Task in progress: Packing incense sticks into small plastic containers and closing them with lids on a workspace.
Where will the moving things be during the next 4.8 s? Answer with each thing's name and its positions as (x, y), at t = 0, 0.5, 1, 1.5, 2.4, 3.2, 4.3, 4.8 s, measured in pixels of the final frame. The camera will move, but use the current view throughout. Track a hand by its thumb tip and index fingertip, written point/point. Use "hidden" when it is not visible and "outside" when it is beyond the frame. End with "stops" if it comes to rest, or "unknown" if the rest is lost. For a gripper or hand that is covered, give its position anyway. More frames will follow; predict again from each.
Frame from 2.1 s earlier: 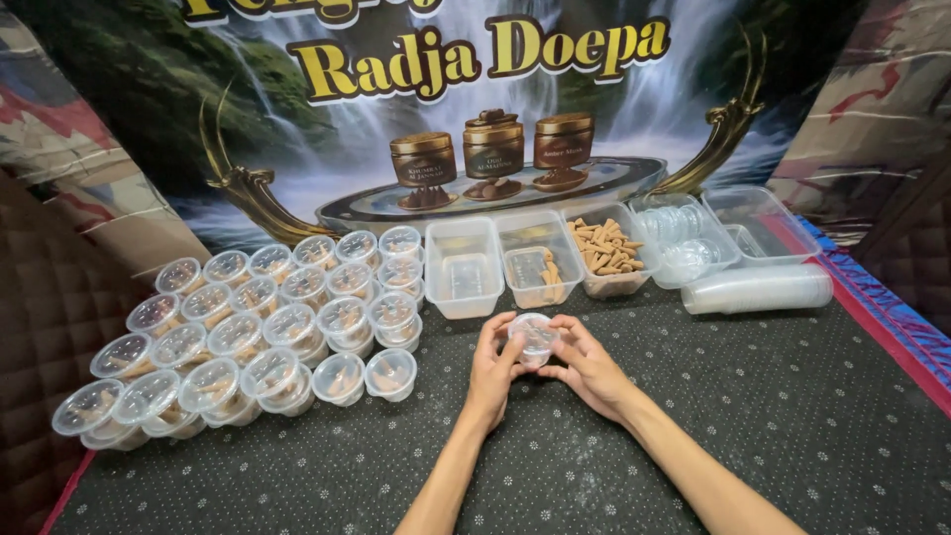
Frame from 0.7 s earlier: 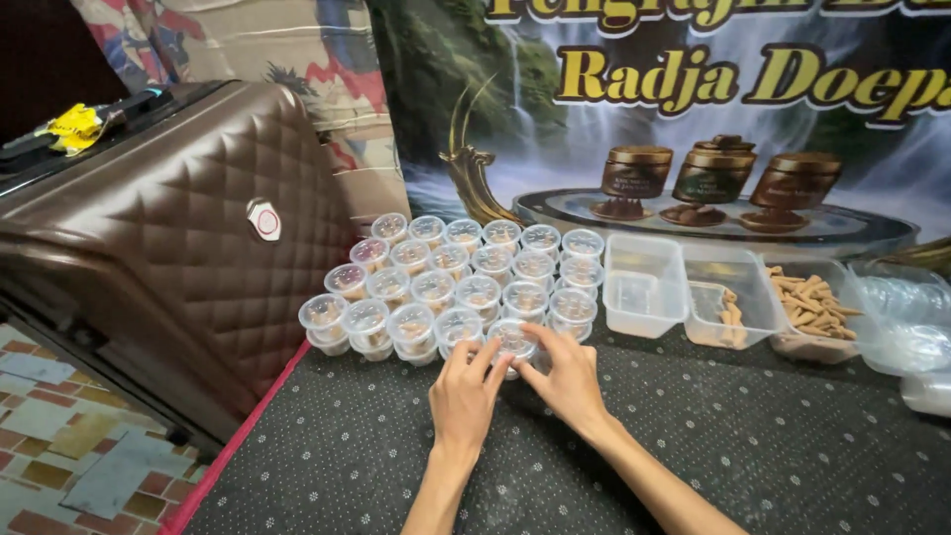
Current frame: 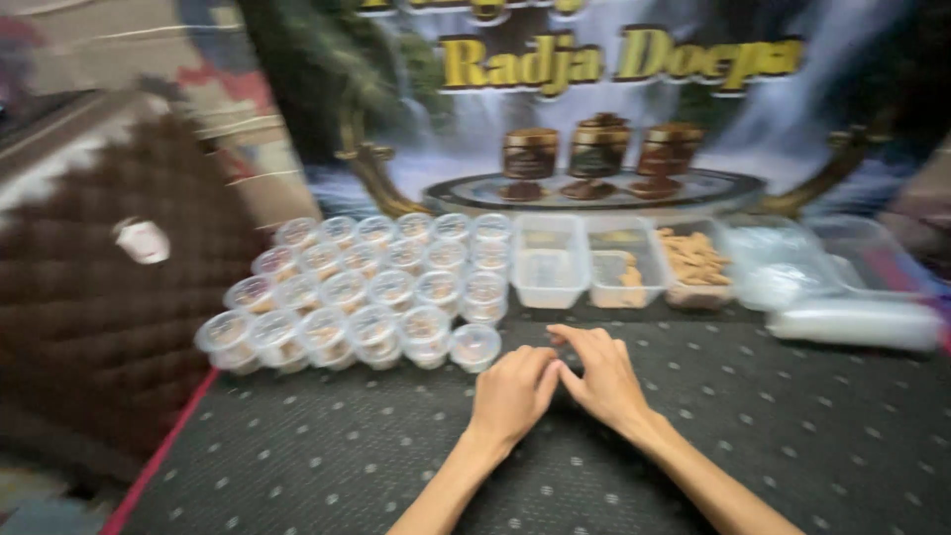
small clear plastic cup: hidden hidden (795, 315) (797, 314) (608, 323) (606, 322) (607, 324) (614, 322)
left hand: (554, 367)/(553, 359) (819, 348)/(806, 317) (790, 336)/(791, 304) (791, 334)/(786, 300) (605, 350)/(592, 298) (603, 348)/(591, 296) (618, 349)/(600, 305) (616, 346)/(601, 303)
right hand: (562, 368)/(550, 331) (812, 357)/(811, 321) (815, 352)/(830, 318) (818, 348)/(839, 317) (641, 273)/(640, 266) (619, 263)/(621, 267) (606, 333)/(599, 317) (627, 278)/(629, 276)

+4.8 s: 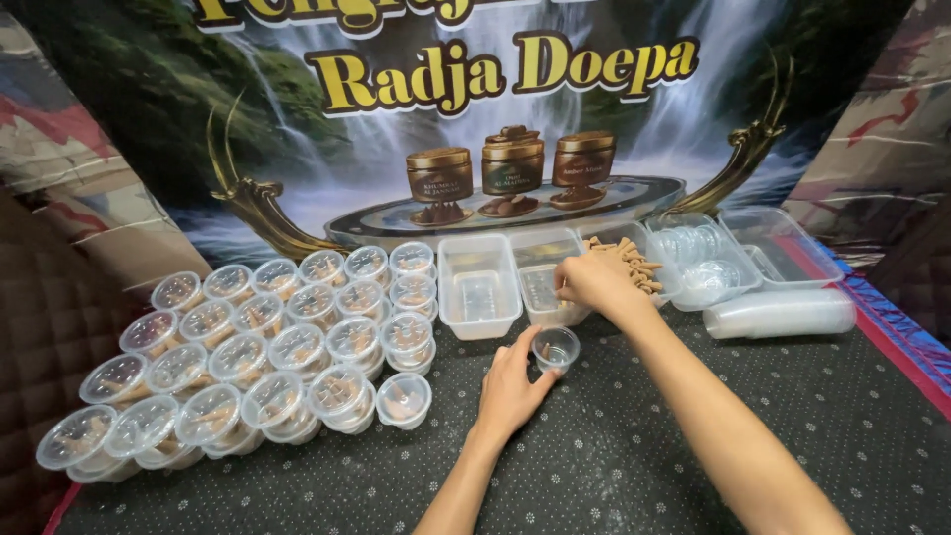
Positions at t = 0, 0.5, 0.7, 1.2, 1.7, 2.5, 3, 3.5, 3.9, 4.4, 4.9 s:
brown incense cone: hidden hidden hidden hidden hidden hidden hidden (567, 316) (563, 352) stops
right hand: (563, 295)/(564, 291) (559, 302)/(555, 295) (558, 283)/(550, 279) (560, 349)/(558, 347) (559, 349)/(557, 348) (557, 281)/(558, 276) (549, 284)/(554, 270) (571, 347)/(567, 333) (568, 350)/(569, 345) (568, 344)/(565, 340) (549, 285)/(553, 286)

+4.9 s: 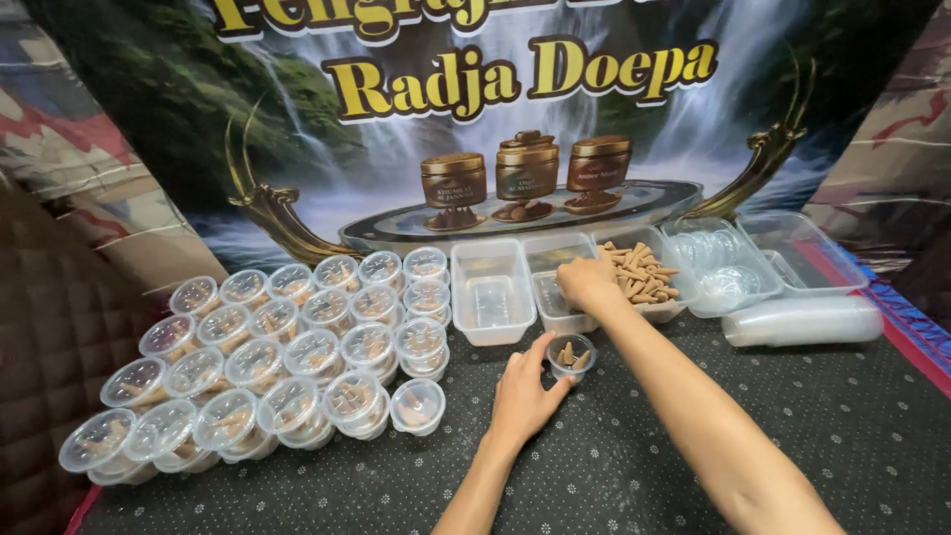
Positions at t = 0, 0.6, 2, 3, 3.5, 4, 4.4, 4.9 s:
small clear plastic cup: (571, 357) (571, 356) (709, 343) (706, 338) (672, 342) (557, 359) stops
round clear plastic lid: hidden hidden hidden (717, 285) (740, 273) (597, 376) (590, 392) (591, 396)
brown incense cone: (566, 352) (566, 352) (706, 340) (701, 336) (670, 340) (553, 355) stops
brown incense cone: (580, 360) (580, 360) (717, 350) (718, 345) (686, 348) (571, 361) stops
brown incense cone: (574, 305) (576, 312) hidden (685, 344) hidden hidden hidden hidden
left hand: (573, 384)/(554, 336) (573, 383)/(554, 335) (710, 369)/(691, 320) (705, 361)/(689, 318) (673, 368)/(650, 320) (562, 384)/(535, 337) (582, 383)/(577, 372) (587, 384)/(588, 374)
right hand: (564, 291)/(568, 292) (582, 315)/(577, 317) (729, 331)/(721, 336) (718, 277)/(733, 277) (728, 260)/(723, 251) (606, 354)/(596, 343) (591, 369)/(583, 358) (589, 378)/(580, 367)

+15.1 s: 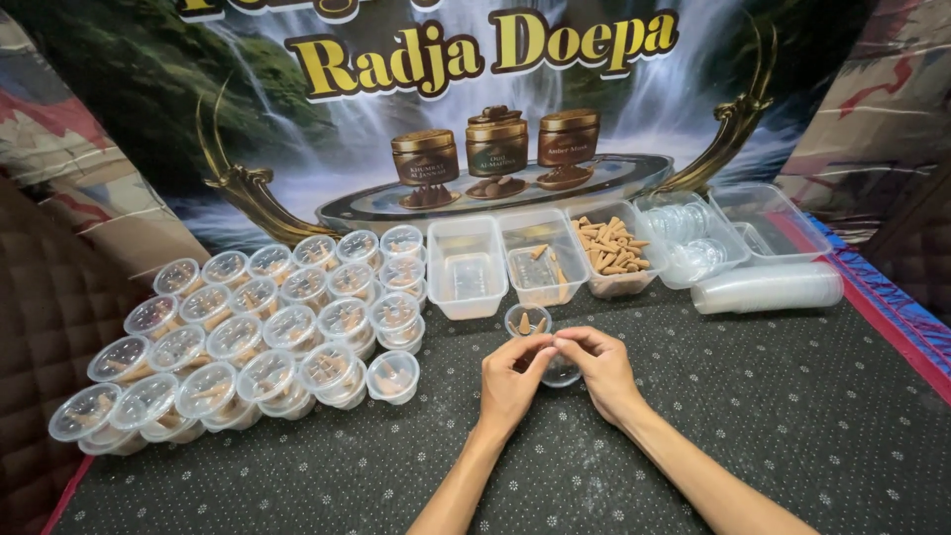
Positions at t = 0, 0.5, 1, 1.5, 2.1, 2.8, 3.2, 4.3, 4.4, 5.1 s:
small clear plastic cup: (528, 322) (528, 322) (528, 322) (528, 322) (528, 322) (527, 326) (543, 338) (532, 346) (532, 346) (535, 337)
round clear plastic lid: (559, 366) (559, 366) (558, 362) (555, 358) (555, 359) (579, 334) (569, 319) (539, 332) stops
left hand: (555, 348)/(555, 338) (553, 348)/(554, 338) (548, 345)/(548, 335) (543, 342)/(544, 332) (545, 344)/(543, 331) (537, 345)/(520, 325) (551, 358)/(534, 327) (546, 357)/(526, 325) (546, 357)/(526, 324) (539, 342)/(513, 314)
right hand: (554, 341)/(552, 332) (555, 343)/(550, 332) (559, 341)/(551, 328) (559, 338)/(556, 322) (558, 338)/(558, 330) (593, 319)/(595, 311) (579, 320)/(571, 299) (545, 352)/(531, 322) (545, 352)/(529, 322) (549, 344)/(557, 322)

